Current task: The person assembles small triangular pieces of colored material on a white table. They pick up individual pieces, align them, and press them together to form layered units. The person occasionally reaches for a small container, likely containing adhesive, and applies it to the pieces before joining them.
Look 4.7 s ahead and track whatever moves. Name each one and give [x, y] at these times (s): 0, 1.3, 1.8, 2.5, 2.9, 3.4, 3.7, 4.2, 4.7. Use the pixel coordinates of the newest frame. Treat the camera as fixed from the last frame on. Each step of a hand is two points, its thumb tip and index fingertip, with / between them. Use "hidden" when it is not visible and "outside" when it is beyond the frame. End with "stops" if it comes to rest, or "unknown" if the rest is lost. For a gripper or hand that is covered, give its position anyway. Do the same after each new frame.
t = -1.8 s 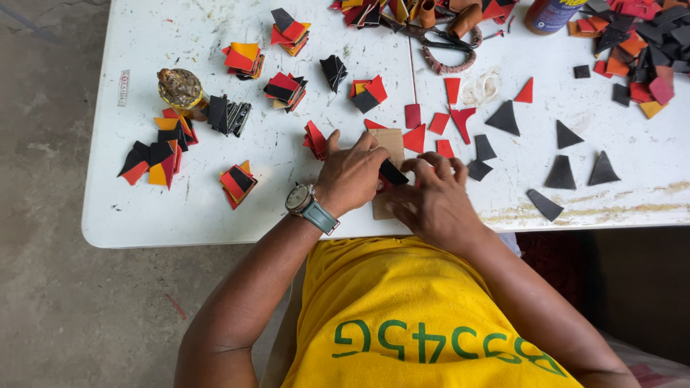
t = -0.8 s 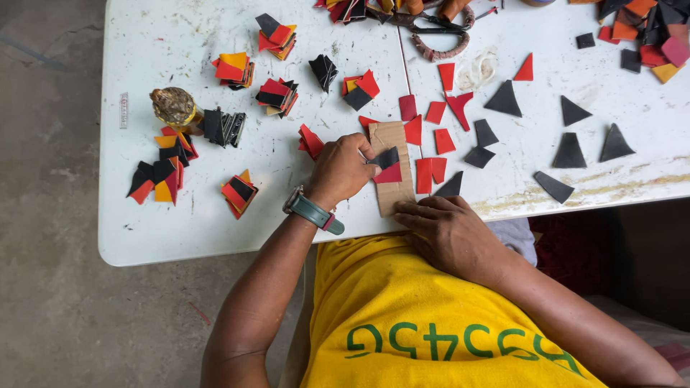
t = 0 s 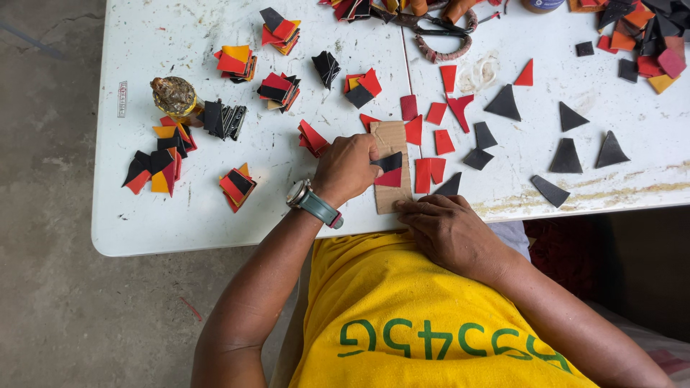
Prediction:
black and crimson leather patch: [388, 170] [393, 162] [389, 162] [389, 167] [388, 166] [384, 167] [385, 168] [386, 167] [402, 156]
black leather triangle: [450, 185] [450, 185] [450, 185] [450, 185] [450, 185] [450, 185] [450, 185] [436, 188] [429, 157]
left hand: [382, 171]/[374, 158] [392, 175]/[392, 159] [387, 168]/[386, 157] [387, 170]/[386, 157] [388, 169]/[386, 147] [383, 174]/[376, 151] [381, 172]/[374, 151] [386, 158]/[381, 148] [402, 167]/[408, 141]
right hand: [410, 235]/[401, 219] [443, 246]/[432, 229] [442, 246]/[440, 238] [431, 249]/[424, 237] [441, 253]/[434, 244] [447, 210]/[450, 184] [458, 200]/[455, 191] [443, 203]/[456, 190] [441, 168]/[439, 150]

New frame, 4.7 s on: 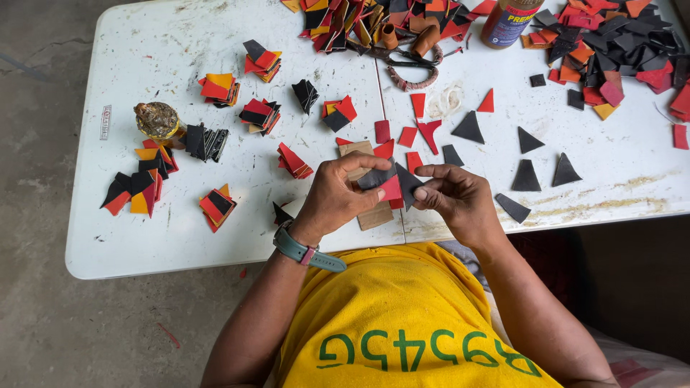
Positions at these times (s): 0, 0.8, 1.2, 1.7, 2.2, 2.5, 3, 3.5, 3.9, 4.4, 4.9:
black and crimson leather patch: [383, 182] [383, 185] [386, 187] [382, 187] [382, 187] [380, 189] [380, 195] [376, 196] [376, 197] [385, 212] [389, 209]
black leather triangle: [408, 184] [407, 181] [411, 180] [408, 183] [405, 186] [404, 189] [406, 196] [399, 196] [397, 197] [406, 213] [407, 211]
left hand: [383, 193]/[388, 168] [389, 198]/[391, 167] [388, 198]/[391, 169] [387, 199]/[389, 170] [385, 198]/[388, 170] [382, 201]/[377, 159] [361, 168]/[380, 163] [386, 202]/[387, 183] [384, 200]/[385, 180] [393, 196]/[397, 198] [394, 190]/[395, 192]

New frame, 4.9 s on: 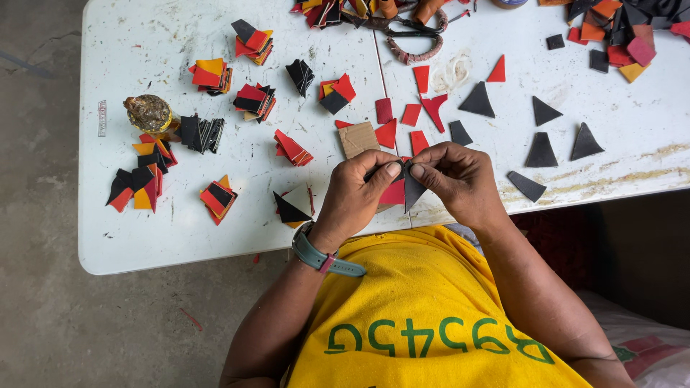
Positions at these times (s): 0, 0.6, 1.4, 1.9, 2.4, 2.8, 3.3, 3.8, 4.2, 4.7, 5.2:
black and crimson leather patch: [392, 188] [394, 174] [396, 157] [395, 162] [385, 159] [381, 160] [372, 186] [362, 166] [364, 166] [364, 166] [347, 158]
black leather triangle: [413, 189] [406, 209] [422, 154] [422, 163] [412, 158] [412, 157] [395, 178] [382, 164] [383, 165] [384, 165] [365, 147]
left hand: [397, 168]/[398, 170] [400, 175]/[394, 175] [402, 162]/[400, 152] [399, 169]/[393, 141] [395, 164]/[380, 137] [396, 175]/[384, 143] [371, 169]/[368, 154] [362, 149]/[362, 139] [365, 153]/[359, 138] [363, 158]/[362, 139] [343, 157]/[338, 148]
right hand: [417, 171]/[415, 165] [408, 181]/[411, 180] [422, 170]/[417, 164] [429, 166]/[418, 172] [411, 178]/[407, 177] [413, 177]/[413, 171] [405, 194]/[405, 184] [396, 227]/[377, 195] [399, 228]/[377, 191] [397, 217]/[378, 185] [393, 215]/[374, 178]

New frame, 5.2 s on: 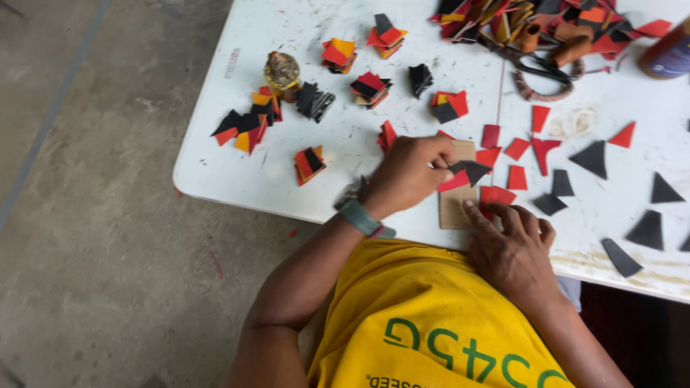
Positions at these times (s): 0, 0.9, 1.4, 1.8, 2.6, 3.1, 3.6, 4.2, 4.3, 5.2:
black and crimson leather patch: [455, 176] [258, 137] stops
black leather triangle: [475, 171] [261, 120] stops
black and white leather patch: [361, 185] [361, 185] [361, 185] [386, 204] [465, 182] [460, 187] [454, 186] [458, 193] [460, 188] [469, 185]
left hand: [445, 174]/[443, 164] [384, 204]/[387, 180] [380, 208]/[385, 185] [380, 207]/[383, 190] [451, 179]/[450, 167] [449, 177]/[447, 173] [445, 177]/[445, 171] [447, 174]/[451, 176] [446, 175]/[454, 176] [455, 186]/[460, 171]
right hand: [473, 245]/[469, 204] [442, 234]/[433, 214] [397, 202]/[397, 179] [399, 205]/[399, 197] [392, 235]/[384, 206] [403, 245]/[393, 229] [509, 279]/[512, 267] [505, 275]/[510, 267] [508, 274]/[513, 266] [537, 263]/[542, 253]

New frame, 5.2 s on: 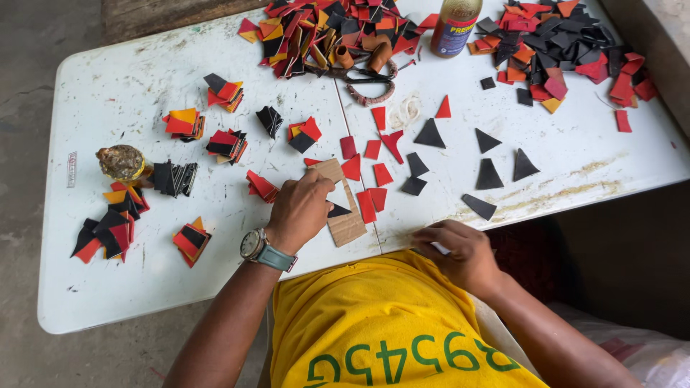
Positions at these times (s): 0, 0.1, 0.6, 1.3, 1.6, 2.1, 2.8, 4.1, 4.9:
red Y-shaped leather piece: [391, 141] [391, 141] [391, 141] [391, 141] [391, 141] [391, 141] [389, 143] [346, 184] [345, 185]
left hand: [331, 206]/[330, 191] [331, 200]/[328, 188] [313, 196]/[311, 187] [316, 201]/[313, 191] [329, 187]/[322, 186] [331, 200]/[319, 195] stops
right hand: [417, 245]/[417, 236] [407, 245]/[405, 234] [423, 134]/[415, 118] [405, 133]/[397, 123] [405, 139]/[398, 130] [413, 136]/[406, 126] [396, 154]/[395, 134] [363, 184]/[361, 180] [362, 180]/[360, 176]

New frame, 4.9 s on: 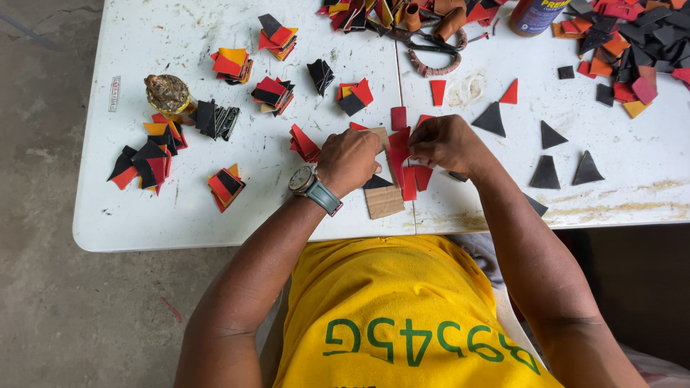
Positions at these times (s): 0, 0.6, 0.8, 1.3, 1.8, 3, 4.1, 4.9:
black and white leather patch: [379, 175] [380, 176] [379, 174] [401, 152] [414, 149] [406, 150] [411, 193] [412, 196]
red Y-shaped leather piece: [397, 152] [395, 152] [395, 156] [433, 143] [450, 144] [442, 136] [436, 176] [435, 177]
left hand: [380, 167]/[371, 158] [380, 168]/[374, 159] [379, 156]/[371, 155] [410, 166]/[410, 139] [428, 170]/[423, 139] [427, 168]/[419, 140] [420, 183]/[419, 165] [421, 172]/[419, 170]
right hand: [415, 151]/[413, 145] [411, 152]/[411, 148] [408, 150]/[406, 146] [456, 131]/[454, 123] [448, 168]/[445, 155] [442, 167]/[440, 157] [438, 181]/[439, 171] [437, 176]/[432, 172]

